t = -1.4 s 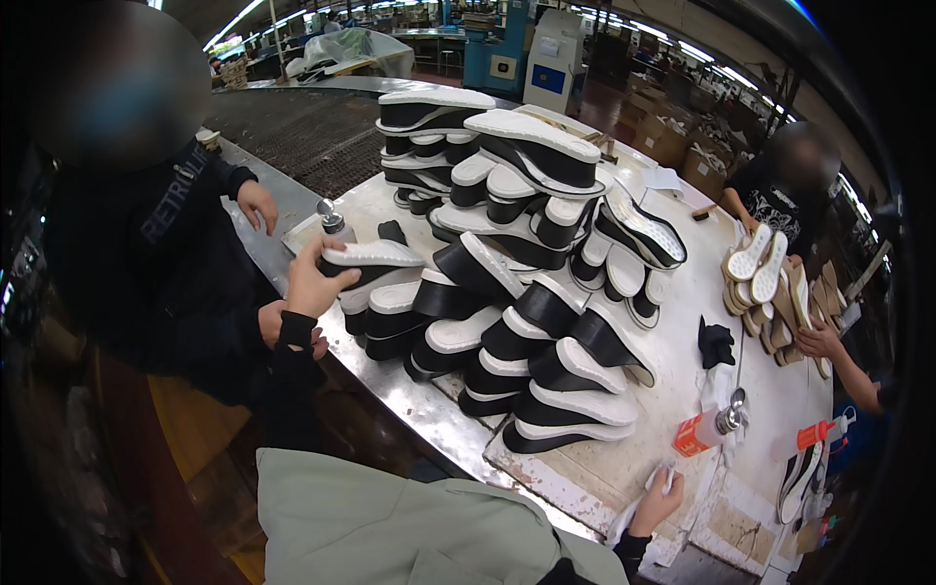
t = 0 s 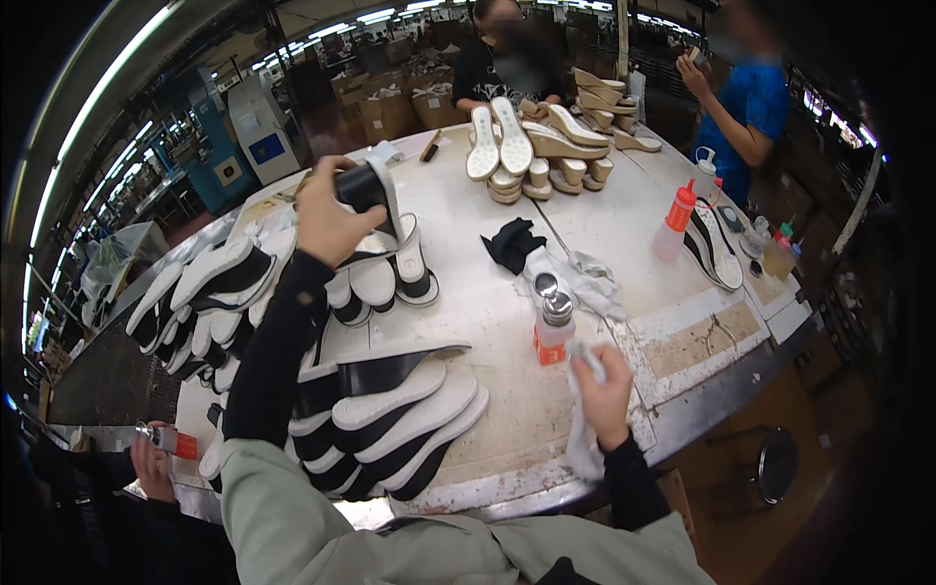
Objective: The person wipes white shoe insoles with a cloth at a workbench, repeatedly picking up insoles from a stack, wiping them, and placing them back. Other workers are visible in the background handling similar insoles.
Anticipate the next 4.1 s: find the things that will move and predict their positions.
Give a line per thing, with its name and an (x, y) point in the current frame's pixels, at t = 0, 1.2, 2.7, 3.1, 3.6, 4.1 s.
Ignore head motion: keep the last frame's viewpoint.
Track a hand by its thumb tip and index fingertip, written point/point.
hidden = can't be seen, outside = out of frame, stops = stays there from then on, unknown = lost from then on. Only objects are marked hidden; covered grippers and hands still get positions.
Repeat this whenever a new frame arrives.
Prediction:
white wiping cloth: (584, 417) (584, 424) (612, 424) (588, 433) (570, 447) (591, 429)
black and white wedge sole: (369, 193) (531, 431) (521, 441) (519, 441) (524, 439) (365, 454)
left hand: (376, 212)/(352, 171) (512, 476)/(501, 428) (499, 482)/(487, 442) (498, 483)/(487, 443) (503, 485)/(492, 442) (338, 530)/(284, 478)
right hand: (574, 360)/(582, 362) (523, 447)/(519, 437) (568, 395)/(570, 383) (562, 405)/(562, 395) (571, 410)/(575, 405) (586, 378)/(590, 377)

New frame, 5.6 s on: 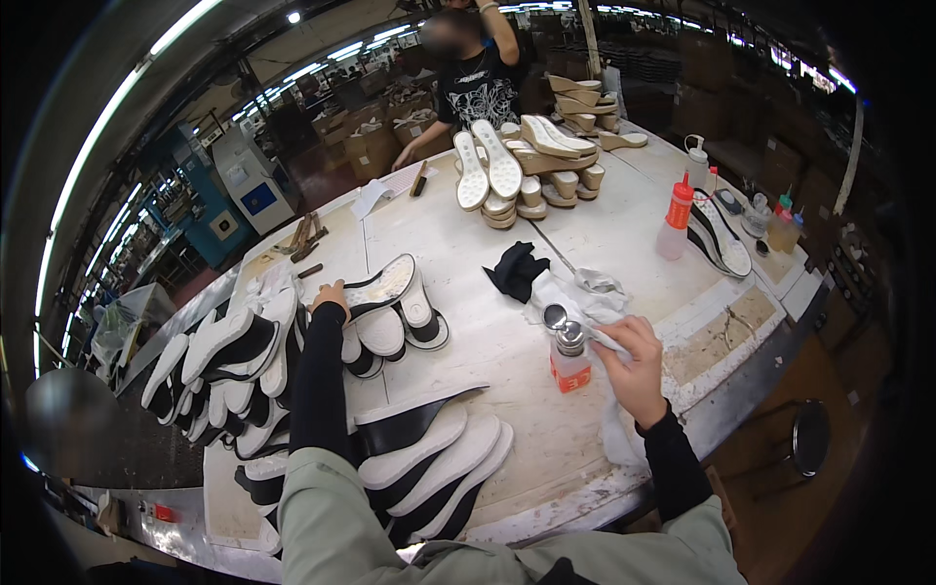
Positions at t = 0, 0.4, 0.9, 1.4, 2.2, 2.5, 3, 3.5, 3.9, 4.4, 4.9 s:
white wiping cloth: (619, 402) (621, 390) (643, 397) (588, 463) (610, 463) (613, 456) (619, 453) (620, 473) (619, 450) (666, 429) (619, 433)
black and white wedge sole: (373, 288) (383, 297) (561, 458) (569, 446) (570, 456) (551, 467) (546, 470) (548, 469) (548, 470) (478, 505) (246, 521)
left hand: (345, 314)/(341, 283) (354, 333)/(351, 306) (504, 485)/(521, 472) (547, 508)/(519, 468) (537, 511)/(517, 480) (537, 519)/(514, 484) (536, 521)/(515, 479) (536, 519)/(514, 476) (540, 519)/(516, 478) (456, 559)/(421, 504) (253, 541)/(236, 532)
right hand: (599, 345)/(600, 332) (584, 335)/(585, 328) (642, 343)/(641, 338) (524, 500)/(508, 490) (537, 515)/(522, 509) (538, 502)/(535, 491) (531, 466)/(532, 458) (541, 492)/(542, 483) (593, 449)/(600, 447) (608, 403)/(612, 401) (610, 400)/(612, 402)

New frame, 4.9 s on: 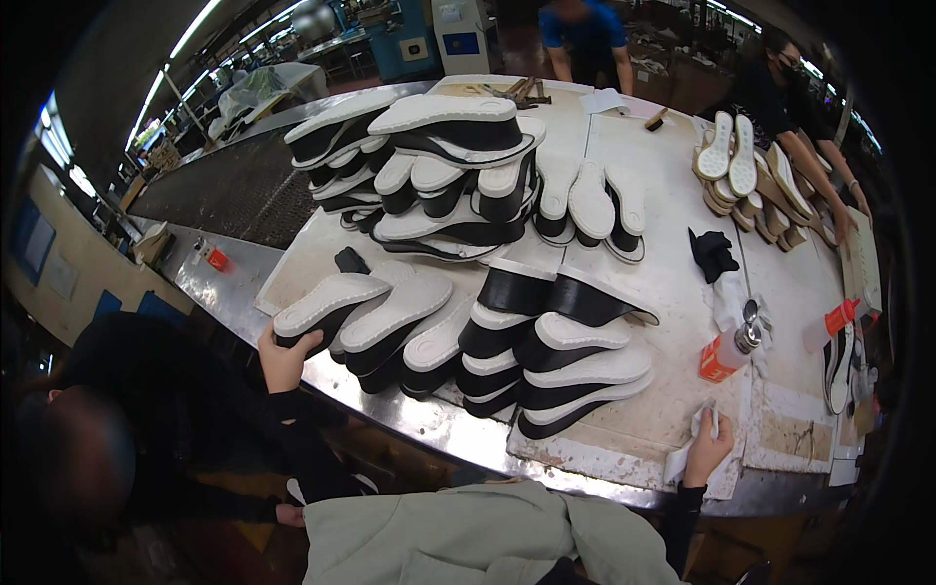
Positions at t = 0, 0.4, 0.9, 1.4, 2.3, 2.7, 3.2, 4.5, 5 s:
white wiping cloth: (693, 442) (700, 451) (737, 409) (738, 334) (706, 450) (692, 454) (692, 471) (696, 460) (678, 454)
black and white wedge sole: (331, 307) (372, 292) (372, 292) (372, 292) hidden hidden hidden hidden hidden
black and white wedge sole: (629, 205) (629, 205) (619, 214) (619, 200) (637, 445) (646, 440) (649, 437) (636, 437) (644, 435)
left hand: (315, 332)/(299, 314) (342, 294)/(319, 266) (637, 223)/(616, 189) (626, 186)/(602, 172) (606, 469)/(617, 422) (595, 465)/(616, 423) (594, 463)/(616, 421) (591, 470)/(618, 425) (603, 471)/(623, 425)
right hand: (708, 410)/(706, 413) (729, 412)/(726, 417) (755, 346)/(759, 343) (731, 330)/(735, 328) (689, 441)/(691, 433) (609, 466)/(607, 452) (610, 467)/(610, 452) (677, 422)/(684, 415) (695, 418)/(699, 412)

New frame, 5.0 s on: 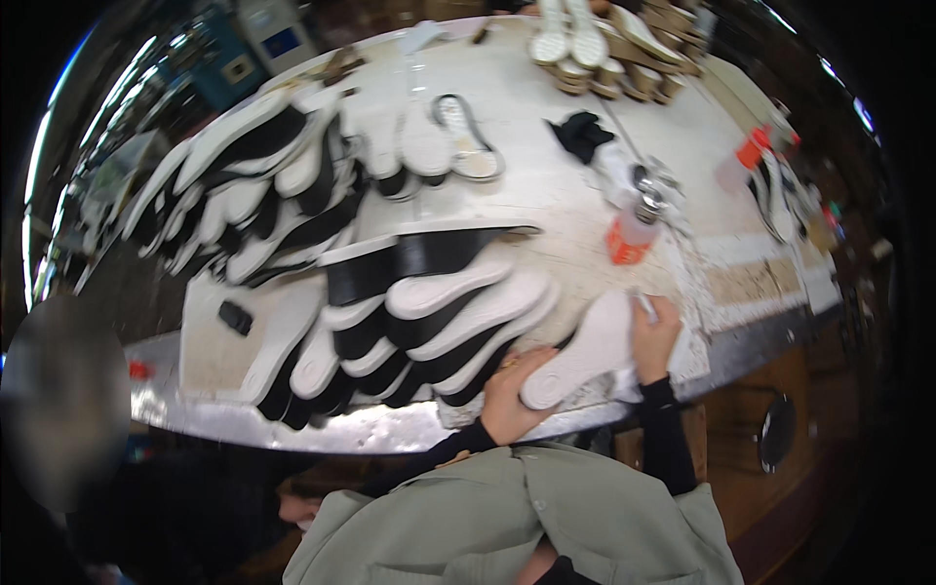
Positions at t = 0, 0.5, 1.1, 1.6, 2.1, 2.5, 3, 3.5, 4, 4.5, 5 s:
white wiping cloth: (632, 351) (637, 354) (647, 355) (633, 360) (634, 359) (630, 365) (623, 370) (676, 300) (665, 283) (647, 346) (660, 359)
black and white wedge sole: (582, 351) (244, 353) (228, 366) (195, 314) (301, 331) stops
black and white wedge sole: (465, 139) (465, 139) (465, 139) (465, 139) (465, 139) (465, 139) (456, 166) (493, 81) (572, 347) (579, 353) (578, 355)
left hand: (555, 404)/(552, 350) (270, 441)/(214, 414) (232, 394)/(205, 377) (196, 379)/(153, 358) (299, 402)/(275, 365) (427, 145)/(416, 96) (466, 119)/(431, 99) (498, 107)/(461, 28) (540, 392)/(523, 352) (558, 404)/(539, 355) (539, 385)/(530, 358)
right hand: (634, 308)/(636, 300) (646, 296)/(649, 296) (667, 295)/(666, 300) (650, 301)/(652, 302) (645, 301)/(647, 303) (643, 307)/(648, 307) (633, 311)/(639, 311) (661, 205)/(666, 202) (643, 207)/(648, 204) (572, 366)/(570, 354) (574, 355)/(574, 343)

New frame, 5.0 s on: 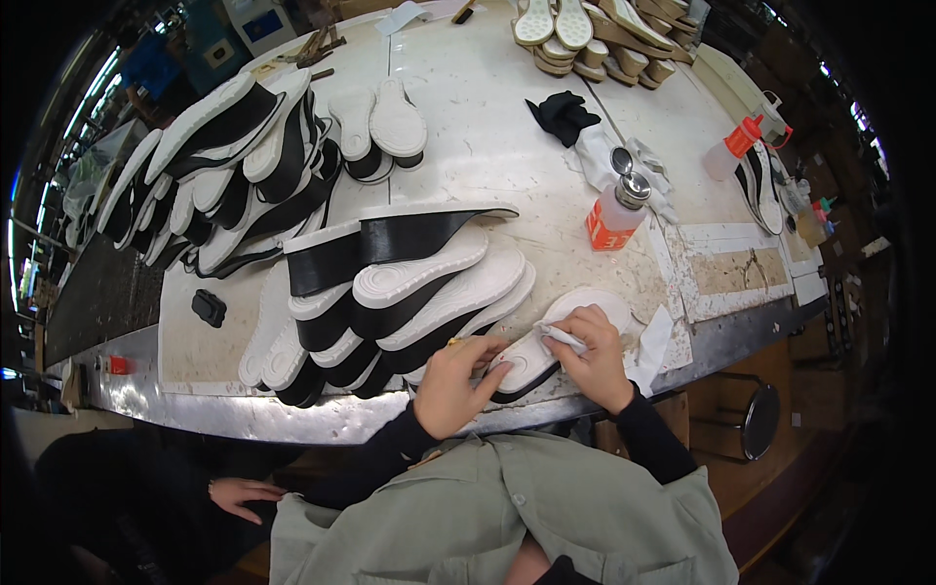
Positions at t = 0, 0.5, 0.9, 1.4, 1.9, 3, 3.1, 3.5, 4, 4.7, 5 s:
white wiping cloth: (641, 348) (643, 349) (642, 348) (645, 349) (645, 346) (634, 369) (626, 372) (647, 355) (628, 363) (595, 352) (618, 365)
left hand: (514, 374)/(504, 345) (494, 362)/(485, 362) (489, 359)/(485, 353) (487, 369)/(484, 363) (508, 408)/(490, 361) (523, 396)/(509, 347) stops
right hand: (551, 343)/(551, 330) (550, 342)/(551, 329) (551, 341)/(551, 328) (548, 340)/(552, 332) (548, 341)/(546, 329) (532, 376)/(519, 363) (525, 387)/(511, 376) (576, 341)/(576, 329) (549, 327)/(547, 318) (581, 318)/(579, 305) (567, 320)/(566, 312)

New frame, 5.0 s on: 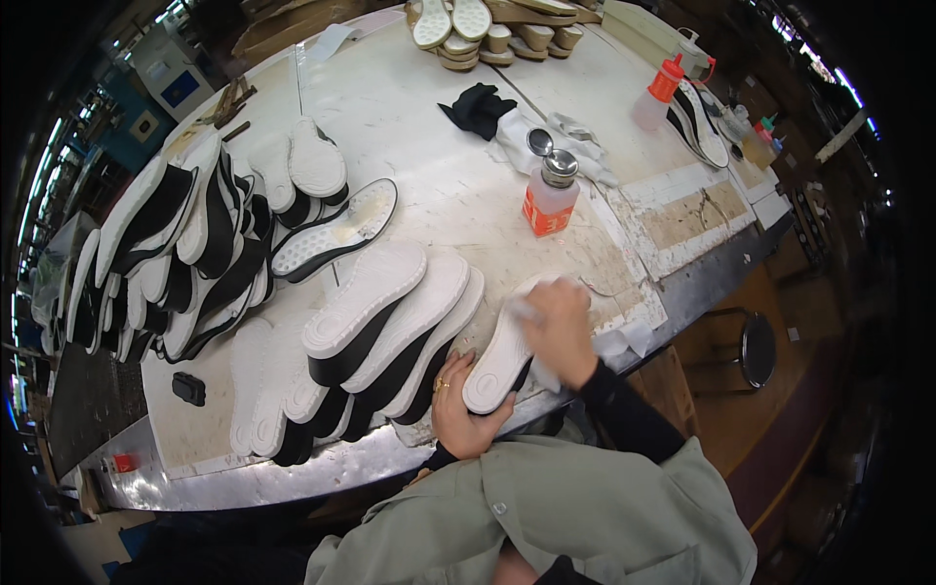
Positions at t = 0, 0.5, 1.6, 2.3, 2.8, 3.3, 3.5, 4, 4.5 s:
white wiping cloth: (592, 344) (584, 341) (602, 324) (628, 249) (591, 226) (595, 234) (601, 236) (595, 239) (632, 241)
black and white wedge sole: (512, 345) (520, 343) (228, 412) (231, 397) hidden hidden hidden hidden hidden
black and white wedge sole: (335, 231) (335, 231) (335, 231) (345, 226) (305, 162) (254, 368) (266, 352) (255, 354) (255, 354)
left hand: (508, 399)/(474, 359) (510, 398)/(479, 362) (234, 458)/(198, 446) (310, 265)/(307, 229) (292, 231)/(259, 177) (277, 362)/(246, 330) (287, 373)/(257, 345) (337, 184)/(304, 164) (323, 145)/(302, 138)
right hand: (529, 313)/(526, 306) (569, 308)/(571, 300) (592, 260)/(593, 264) (602, 177)/(605, 173) (555, 163)/(559, 157) (559, 164)/(564, 159) (556, 164)/(563, 162) (555, 172)/(560, 167) (619, 208)/(621, 202)

